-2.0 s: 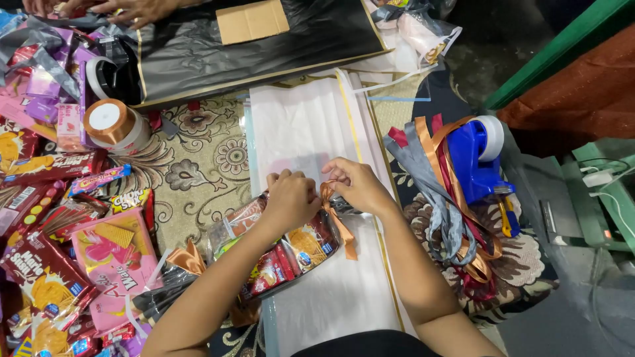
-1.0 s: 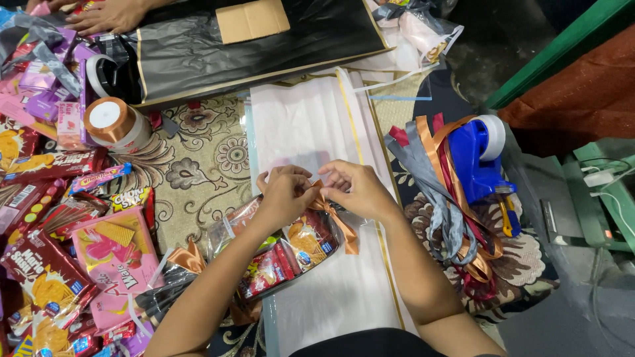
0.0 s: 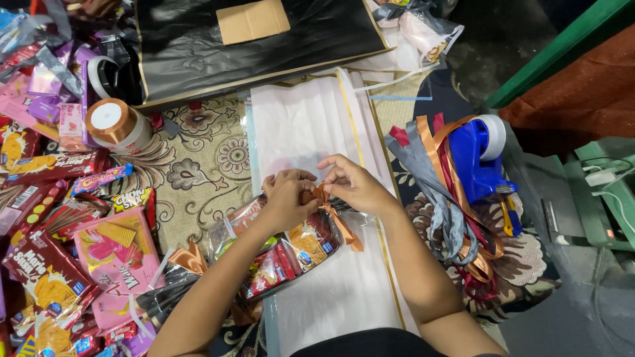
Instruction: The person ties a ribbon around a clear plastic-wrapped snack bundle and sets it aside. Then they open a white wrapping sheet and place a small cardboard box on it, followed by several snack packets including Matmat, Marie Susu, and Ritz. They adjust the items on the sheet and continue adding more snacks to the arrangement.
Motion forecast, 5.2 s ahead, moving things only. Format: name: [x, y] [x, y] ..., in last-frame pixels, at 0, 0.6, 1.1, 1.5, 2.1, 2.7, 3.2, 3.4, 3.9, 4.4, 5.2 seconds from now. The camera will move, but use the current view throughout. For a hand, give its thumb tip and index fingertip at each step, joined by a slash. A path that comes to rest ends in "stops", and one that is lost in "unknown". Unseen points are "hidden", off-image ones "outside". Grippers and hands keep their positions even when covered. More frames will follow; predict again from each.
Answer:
copper satin ribbon: [326, 202] [327, 202] [326, 201] [326, 201] [328, 206] [331, 210] [330, 210] [330, 210] [336, 208] [337, 214] [337, 217]
left hand: [318, 203]/[313, 199] [318, 203]/[317, 201] [316, 199]/[320, 198] [322, 202]/[323, 199] [321, 202]/[322, 202] [327, 205]/[321, 178] [325, 216]/[330, 211] [322, 215]/[328, 210] [327, 222]/[332, 225] [325, 218]/[327, 205] [326, 220]/[331, 211]
right hand: [328, 189]/[318, 168] [325, 200]/[316, 172] [323, 197]/[318, 169] [324, 194]/[320, 169] [353, 237]/[357, 227] [347, 232]/[350, 227] [351, 235]/[355, 213] [342, 227]/[345, 222] [346, 212]/[345, 208] [337, 221]/[344, 214] [348, 223]/[350, 214]

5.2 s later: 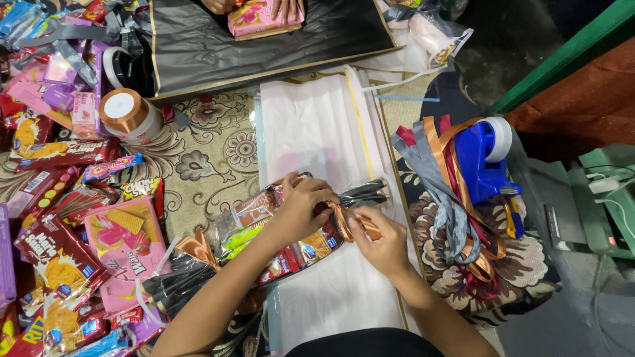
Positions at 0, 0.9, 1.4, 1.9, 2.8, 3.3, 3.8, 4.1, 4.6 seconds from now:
left hand: [329, 215]/[335, 205] [336, 206]/[334, 201] [336, 206]/[334, 201] [335, 207]/[335, 201] [334, 212]/[326, 176] [327, 191]/[326, 187] [339, 179]/[333, 180] [328, 174]/[332, 156] [321, 238]/[334, 237]
right hand: [351, 217]/[354, 209] [342, 235]/[342, 245] [337, 224]/[341, 213] [337, 225]/[327, 221] [341, 229]/[336, 227] [341, 232]/[331, 229] [341, 238]/[327, 235] [349, 234]/[337, 231] [355, 238]/[350, 243]

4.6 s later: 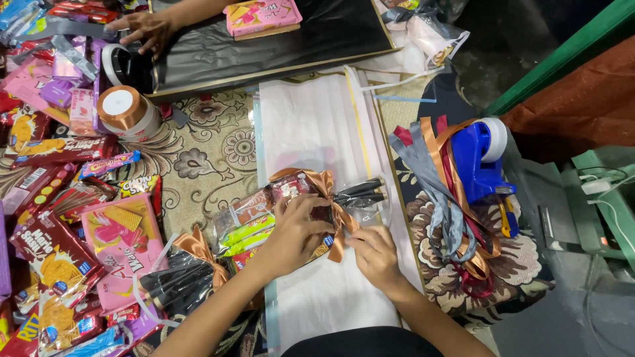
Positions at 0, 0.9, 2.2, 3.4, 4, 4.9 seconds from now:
clear plastic-wrapped snack bundle: [268, 230] [261, 242] [211, 232] [171, 222] [178, 232] [178, 232]
copper satin ribbon: [332, 203] [177, 143] stops
white gold-edged wrapping sheet: [323, 154] [323, 154] [323, 154] [323, 154] [323, 154] [335, 233]
left hand: [319, 235]/[331, 234] [219, 226]/[204, 209] [149, 268]/[169, 246] [106, 280]/[125, 254] [145, 308]/[133, 296] [319, 280]/[301, 251]
right hand: [352, 235]/[347, 241] [310, 270]/[309, 277] [246, 198]/[255, 184] [196, 194]/[213, 187] [262, 211]/[266, 191] [384, 237]/[385, 239]

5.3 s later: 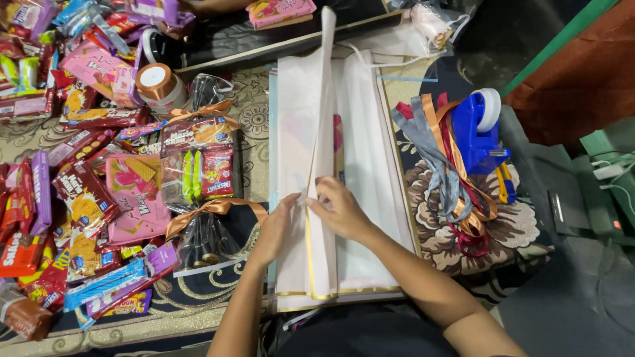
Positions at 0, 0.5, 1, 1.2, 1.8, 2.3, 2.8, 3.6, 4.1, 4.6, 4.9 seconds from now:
white gold-edged wrapping sheet: [310, 174] [305, 173] [306, 176] [309, 175] [306, 171] [312, 171] [317, 168] [246, 120] [292, 155] [306, 158] [309, 157]
left hand: [281, 200]/[300, 190] [287, 205]/[288, 203] [282, 201]/[288, 203] [265, 183]/[288, 197] [284, 175]/[272, 164] [292, 160]/[290, 154] [308, 164]/[298, 151] [237, 176]/[221, 165] [317, 188]/[315, 193] [317, 225]/[315, 219] [298, 208]/[304, 201]
right hand: [309, 201]/[313, 201] [305, 215]/[301, 198] [334, 171]/[346, 153] [338, 173]/[347, 151] [339, 164]/[342, 154] [345, 165]/[343, 153] [346, 168]/[348, 154] [400, 146]/[383, 157] [423, 153]/[438, 130] [371, 130]/[375, 110] [321, 136]/[325, 115]

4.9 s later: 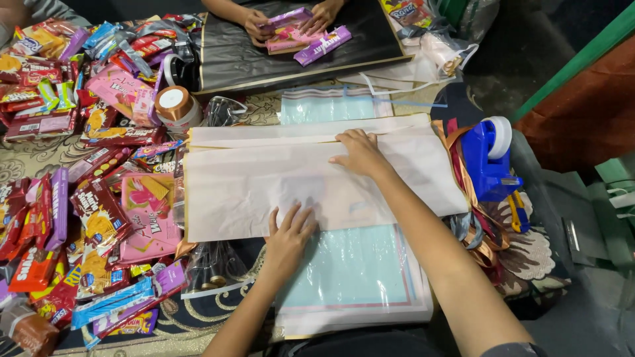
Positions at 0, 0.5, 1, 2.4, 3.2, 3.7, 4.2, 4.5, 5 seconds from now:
white gold-edged wrapping sheet: [319, 180] [320, 180] [333, 215] [335, 225] stops
small printed cardboard piece: hidden hidden [331, 199] [332, 221] [329, 225] [334, 223] stops
left hand: [307, 232]/[314, 225] [321, 233]/[328, 223] [320, 286]/[305, 259] [322, 293]/[312, 263] [328, 289]/[313, 245] [331, 289]/[313, 244] [331, 288]/[315, 242] stops
right hand: [332, 160]/[336, 139] [347, 155]/[350, 154] [387, 298]/[382, 294] [331, 225]/[338, 185] [351, 269]/[351, 219] [351, 256]/[354, 222] [352, 255]/[359, 222] [356, 254]/[364, 220] [358, 254]/[365, 222]

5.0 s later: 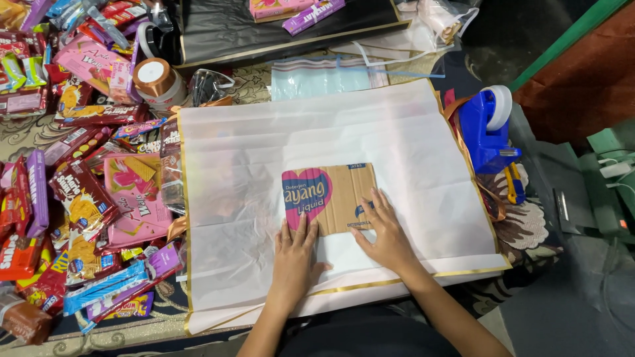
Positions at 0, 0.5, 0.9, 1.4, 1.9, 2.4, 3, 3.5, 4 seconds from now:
left hand: [328, 265]/[314, 221] [329, 265]/[314, 221] [328, 265]/[314, 221] [329, 265]/[314, 221] [329, 265]/[314, 221] [329, 265]/[314, 221] [317, 257]/[299, 215] [211, 233]/[176, 219] [202, 217]/[192, 221]

